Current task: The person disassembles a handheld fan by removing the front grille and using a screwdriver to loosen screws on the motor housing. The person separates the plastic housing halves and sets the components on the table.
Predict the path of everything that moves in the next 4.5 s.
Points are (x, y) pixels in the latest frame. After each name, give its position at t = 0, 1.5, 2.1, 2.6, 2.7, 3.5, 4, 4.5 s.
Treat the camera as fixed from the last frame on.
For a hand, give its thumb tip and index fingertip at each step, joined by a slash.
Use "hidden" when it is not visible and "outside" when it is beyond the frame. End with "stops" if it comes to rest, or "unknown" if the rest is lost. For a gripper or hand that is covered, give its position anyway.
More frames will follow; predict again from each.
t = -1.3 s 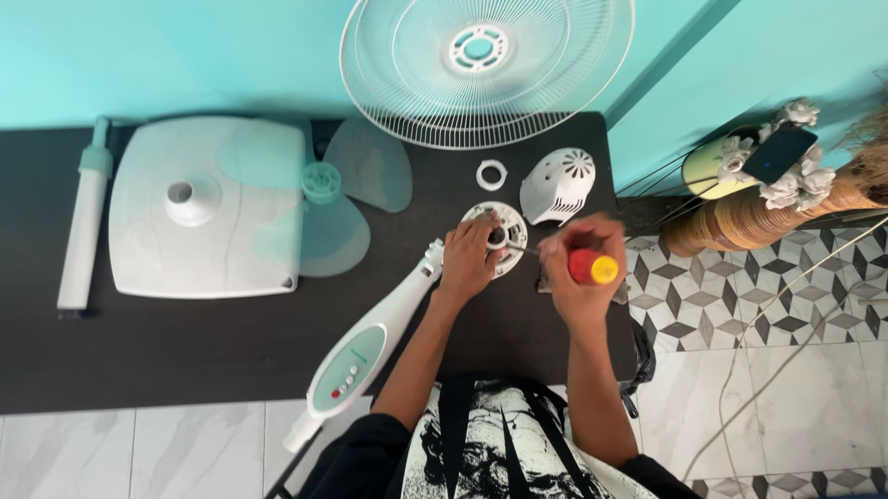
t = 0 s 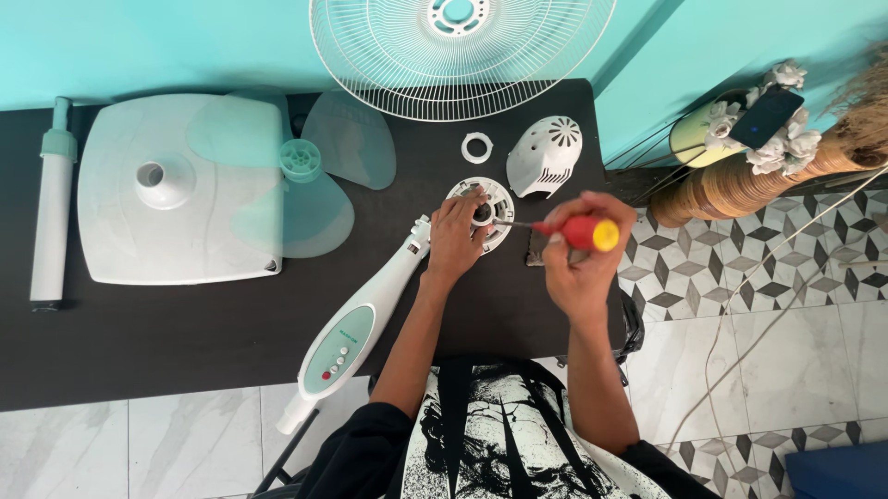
red and yellow screwdriver: (576, 231) (599, 256) (614, 254) (615, 249) (615, 251) (568, 215) (550, 187) (558, 193)
left hand: (489, 229)/(485, 198) (488, 233)/(485, 202) (486, 233)/(482, 202) (470, 242)/(484, 215) (470, 242)/(485, 216) (487, 237)/(486, 212) stops
right hand: (555, 227)/(587, 199) (595, 231)/(609, 231) (614, 233)/(630, 229) (626, 230)/(640, 228) (623, 229)/(638, 228) (545, 186)/(559, 189) (520, 164)/(539, 170) (527, 169)/(545, 177)

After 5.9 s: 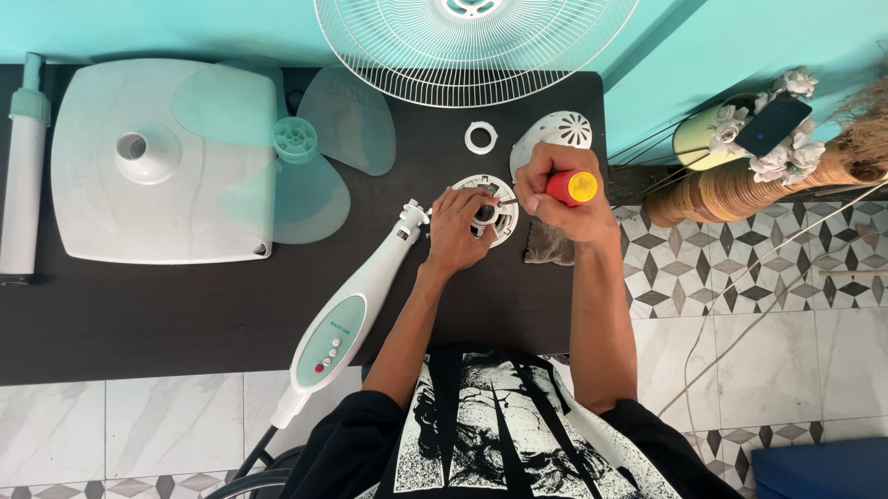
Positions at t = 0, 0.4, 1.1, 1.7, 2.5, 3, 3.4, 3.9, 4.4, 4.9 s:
red and yellow screwdriver: (561, 190) (572, 194) (534, 191) (547, 201) (539, 206) (516, 235) (543, 209) (546, 215) (547, 225) (527, 183)
right hand: (528, 201)/(551, 193) (557, 217)/(565, 201) (519, 205)/(531, 168) (507, 189)/(553, 169) (520, 215)/(559, 178) (498, 246)/(516, 192) (511, 191)/(542, 178) (523, 201)/(539, 184) (524, 219)/(517, 206) (509, 188)/(556, 160)

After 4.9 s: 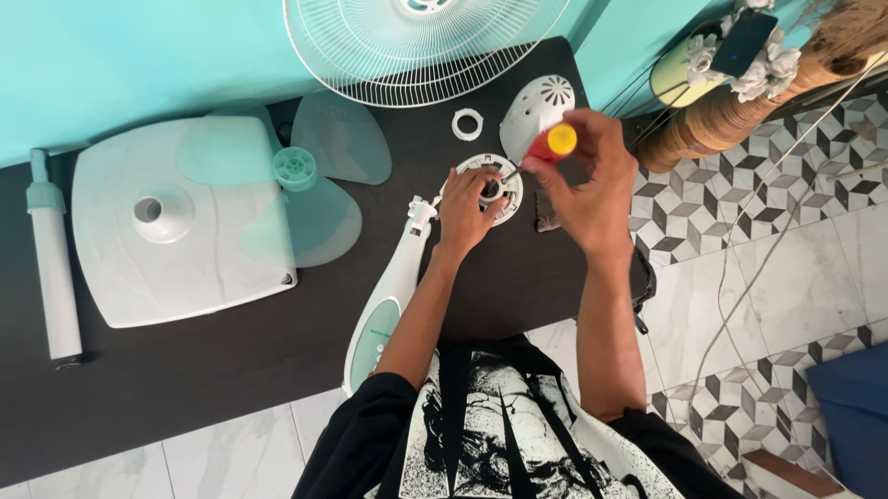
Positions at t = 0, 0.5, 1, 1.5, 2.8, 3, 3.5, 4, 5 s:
red and yellow screwdriver: (544, 150) (562, 182) (545, 170) (574, 188) (584, 197) (577, 185) (589, 182) (595, 165) (599, 179)
right hand: (527, 159)/(568, 120) (537, 162)/(553, 145) (530, 176)/(556, 139) (541, 173)/(566, 155) (555, 171)/(569, 151) (546, 171)/(579, 152) (568, 153)/(583, 138) (574, 155)/(613, 132) (592, 146)/(614, 145)

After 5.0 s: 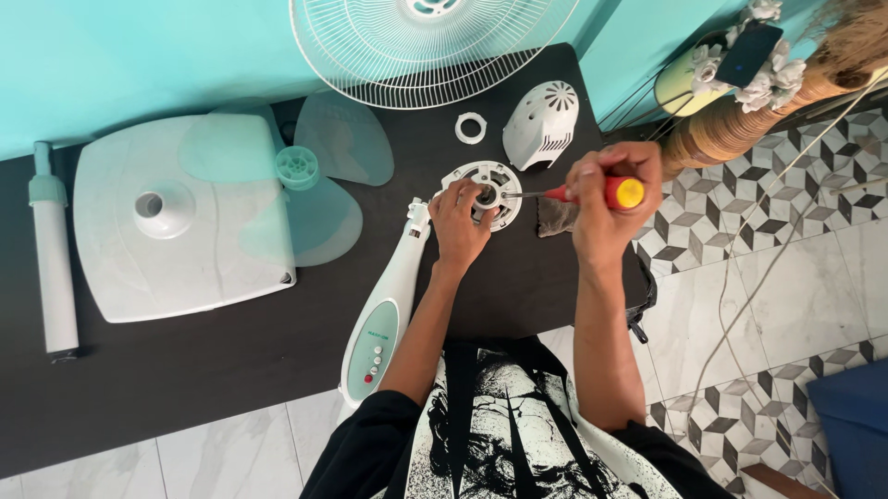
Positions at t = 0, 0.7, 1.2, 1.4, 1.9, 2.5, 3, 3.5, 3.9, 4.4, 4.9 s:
red and yellow screwdriver: (597, 193) (596, 201) (603, 198) (605, 200) (624, 200) (620, 206) (609, 209) (607, 200) (587, 202) (584, 185) (581, 182)
round white fan motor housing: (486, 195) (488, 196) (489, 199) (489, 200) (493, 205) (499, 211) (510, 216) (507, 213) stops
left hand: (496, 211)/(483, 190) (488, 214)/(487, 190) (491, 216)/(489, 194) (492, 216)/(490, 194) (493, 226)/(496, 203) (507, 229)/(506, 211) (519, 234)/(520, 217) (516, 232)/(516, 213) (513, 232)/(510, 216) stops
right hand: (590, 160)/(611, 159) (593, 173)/(610, 174) (602, 169)/(620, 170) (604, 169)/(623, 174) (635, 168)/(652, 172) (623, 175)/(640, 180) (605, 184)/(622, 186) (599, 179)/(615, 176) (564, 193)/(576, 191) (557, 181)/(569, 179) (554, 182)/(565, 180)

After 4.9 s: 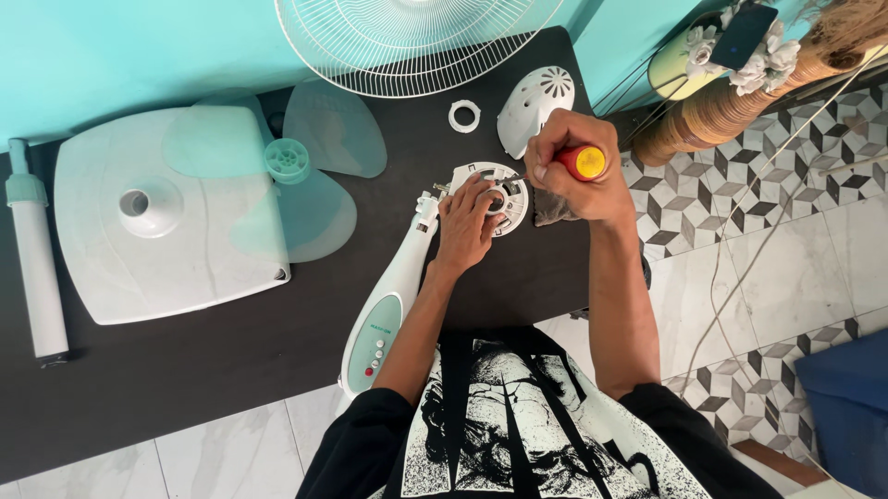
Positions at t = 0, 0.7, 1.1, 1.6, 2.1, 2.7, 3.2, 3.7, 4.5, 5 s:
red and yellow screwdriver: (570, 166) (550, 172) (532, 154) (547, 183) (530, 168) (548, 191) (575, 211) (555, 177) (546, 180) (563, 196)
right hand: (543, 167)/(555, 165) (527, 192)/(534, 180) (517, 173)/(536, 138) (518, 168)/(531, 148) (516, 180)/(548, 101) (524, 170)/(553, 149) (544, 184)/(563, 165) (541, 190)/(581, 146) (518, 187)/(564, 117) (532, 181)/(541, 150)

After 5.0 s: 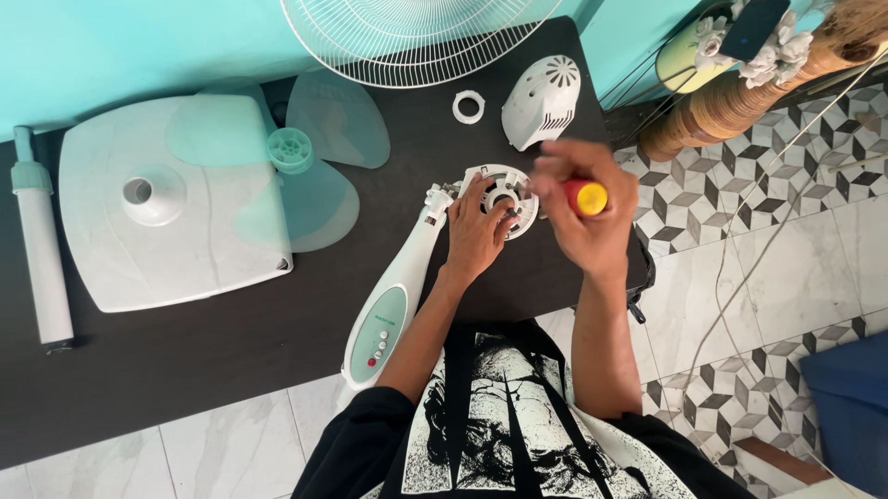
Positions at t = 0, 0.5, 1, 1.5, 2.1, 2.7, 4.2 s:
red and yellow screwdriver: (573, 195) (575, 185) (572, 181) (569, 193) (581, 204) (629, 203) (541, 250)
round white fan motor housing: (501, 201) (499, 199) (498, 198) (497, 200) (496, 199) (496, 198) (467, 202)
left hand: (514, 219)/(511, 204) (514, 215)/(508, 201) (512, 212)/(506, 200) (513, 216)/(507, 202) (513, 214)/(505, 201) (513, 211)/(506, 200) (472, 207)/(468, 200)
right hand: (541, 179)/(551, 147) (561, 190)/(582, 151) (549, 171)/(596, 137) (533, 177)/(586, 150) (570, 179)/(572, 172) (661, 174)/(670, 176) (500, 221)/(507, 212)

